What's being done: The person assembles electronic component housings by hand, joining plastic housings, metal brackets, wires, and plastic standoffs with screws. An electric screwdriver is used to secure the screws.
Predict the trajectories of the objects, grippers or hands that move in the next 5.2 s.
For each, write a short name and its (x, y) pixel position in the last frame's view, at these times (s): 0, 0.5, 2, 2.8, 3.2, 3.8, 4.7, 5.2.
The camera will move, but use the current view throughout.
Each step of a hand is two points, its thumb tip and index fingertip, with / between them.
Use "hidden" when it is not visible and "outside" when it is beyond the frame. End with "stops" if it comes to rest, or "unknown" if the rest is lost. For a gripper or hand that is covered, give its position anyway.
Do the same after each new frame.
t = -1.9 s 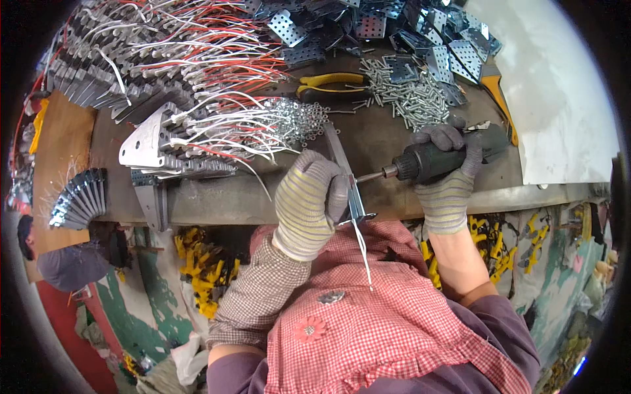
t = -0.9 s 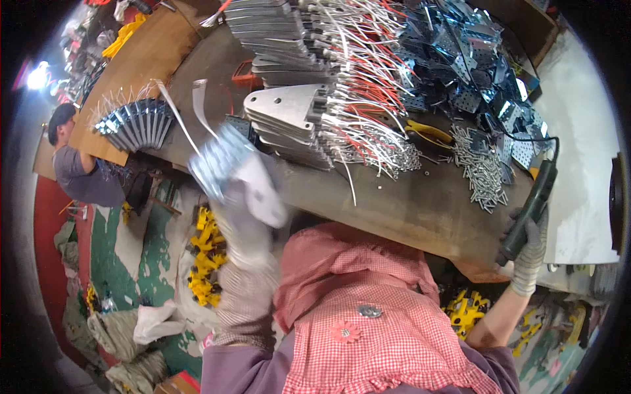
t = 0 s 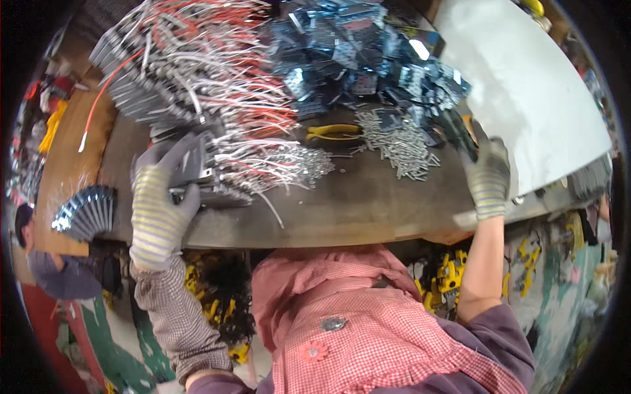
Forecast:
dark green electric screwdriver: (459, 133) hidden (464, 157) stops
gray triangular plate with white wires: (183, 161) (325, 234) (335, 249) (325, 239) (331, 241) (332, 245) (339, 247) (353, 256)
perforated blue metal bracket: hidden hidden (334, 221) (322, 206) (327, 209) (329, 211) (336, 212) (388, 179)
small silver screw: hidden hidden hidden (391, 188) (353, 220) (352, 220) (357, 222) hidden
left hand: (183, 189)/(189, 139) (305, 232)/(332, 214) (324, 229)/(347, 228) (311, 212)/(333, 213) (317, 220)/(331, 213) (321, 220)/(342, 222) (326, 231)/(347, 220) (340, 238)/(350, 221)
right hand: (468, 153)/(480, 137) (432, 124)/(434, 117) (402, 162)/(397, 141) (398, 190)/(390, 173) (360, 222)/(358, 211) (400, 174)/(397, 153) (408, 174)/(406, 159) (347, 230)/(343, 215)

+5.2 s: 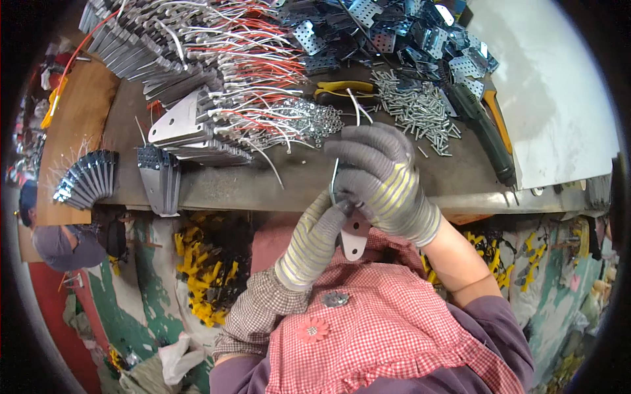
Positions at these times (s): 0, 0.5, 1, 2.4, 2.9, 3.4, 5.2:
dark green electric screwdriver: (483, 133) (483, 133) (483, 133) (483, 133) (483, 133) (483, 133) (445, 157)
gray triangular plate with white wires: (354, 227) (427, 148) (429, 153) (374, 205) (369, 211) (362, 208) (353, 192)
perforated blue metal bracket: (399, 143) (447, 119) (433, 115) hidden hidden hidden (352, 164)
perforated blue metal bracket: hidden hidden hidden (368, 176) (360, 176) (352, 173) (345, 165)
left hand: (341, 205)/(353, 187) (388, 92)/(379, 78) (343, 43)/(342, 44) (345, 179)/(351, 160) (342, 168)/(343, 147) (329, 164)/(330, 145) (355, 186)/(339, 138)
right hand: (349, 197)/(345, 179) (430, 154)/(434, 126) (454, 141)/(422, 118) (387, 222)/(361, 165) (380, 225)/(352, 172) (375, 223)/(349, 164) (479, 141)/(469, 133)

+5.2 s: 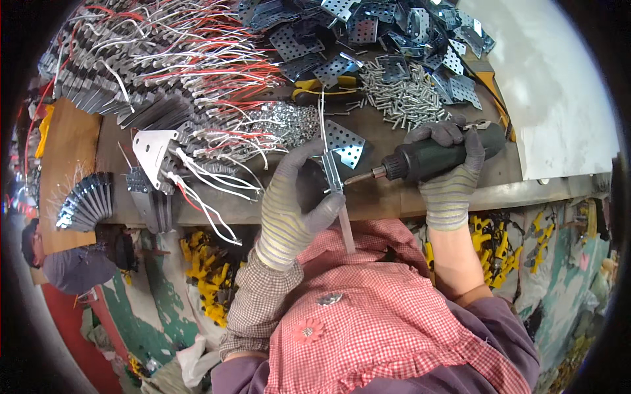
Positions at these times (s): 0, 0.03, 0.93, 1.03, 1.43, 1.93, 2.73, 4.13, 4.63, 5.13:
gray triangular plate with white wires: (340, 202) (341, 202) (339, 199) (342, 199) (342, 200) (344, 200) (342, 200) (341, 204) (328, 195) (343, 183)
perforated blue metal bracket: (336, 171) (337, 171) (333, 169) (336, 168) (335, 168) (337, 166) (335, 169) (335, 171) (339, 222) (357, 207)
perforated blue metal bracket: (329, 173) (330, 173) (326, 171) (329, 170) (329, 169) (331, 168) (328, 170) (328, 173) (327, 223) (349, 209)
left hand: (342, 196)/(321, 144) (342, 196)/(320, 144) (282, 185)/(279, 144) (288, 195)/(283, 152) (262, 198)/(256, 176) (283, 195)/(283, 190) (324, 195)/(318, 182) (290, 144)/(304, 149) (335, 246)/(311, 200) (345, 233)/(333, 185)
right hand: (479, 135)/(467, 126) (478, 136)/(467, 126) (474, 137)/(459, 114) (474, 138)/(459, 114) (475, 136)/(459, 113) (474, 136)/(459, 113) (473, 135)/(462, 125) (486, 140)/(460, 117) (486, 141)/(464, 121) (490, 145)/(473, 127)

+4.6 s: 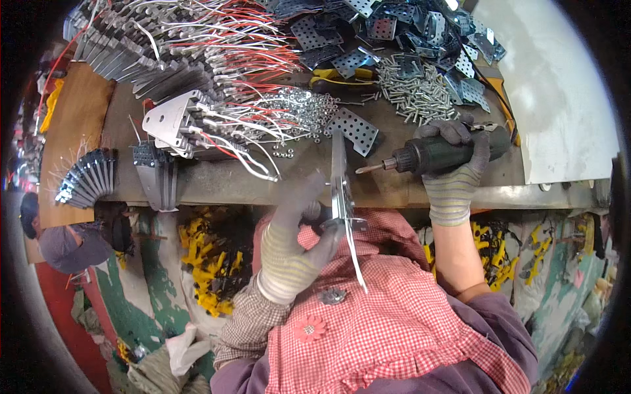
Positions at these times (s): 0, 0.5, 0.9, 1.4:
gray triangular plate with white wires: (339, 177) (354, 168) (353, 171) (347, 172)
perforated blue metal bracket: (348, 205) (366, 192) (363, 194) (358, 195)
perforated blue metal bracket: (336, 205) (358, 194) (355, 195) (350, 196)
left hand: (342, 230)/(323, 181) (352, 218)/(345, 169) (284, 170)/(286, 157) (301, 169)/(300, 161)

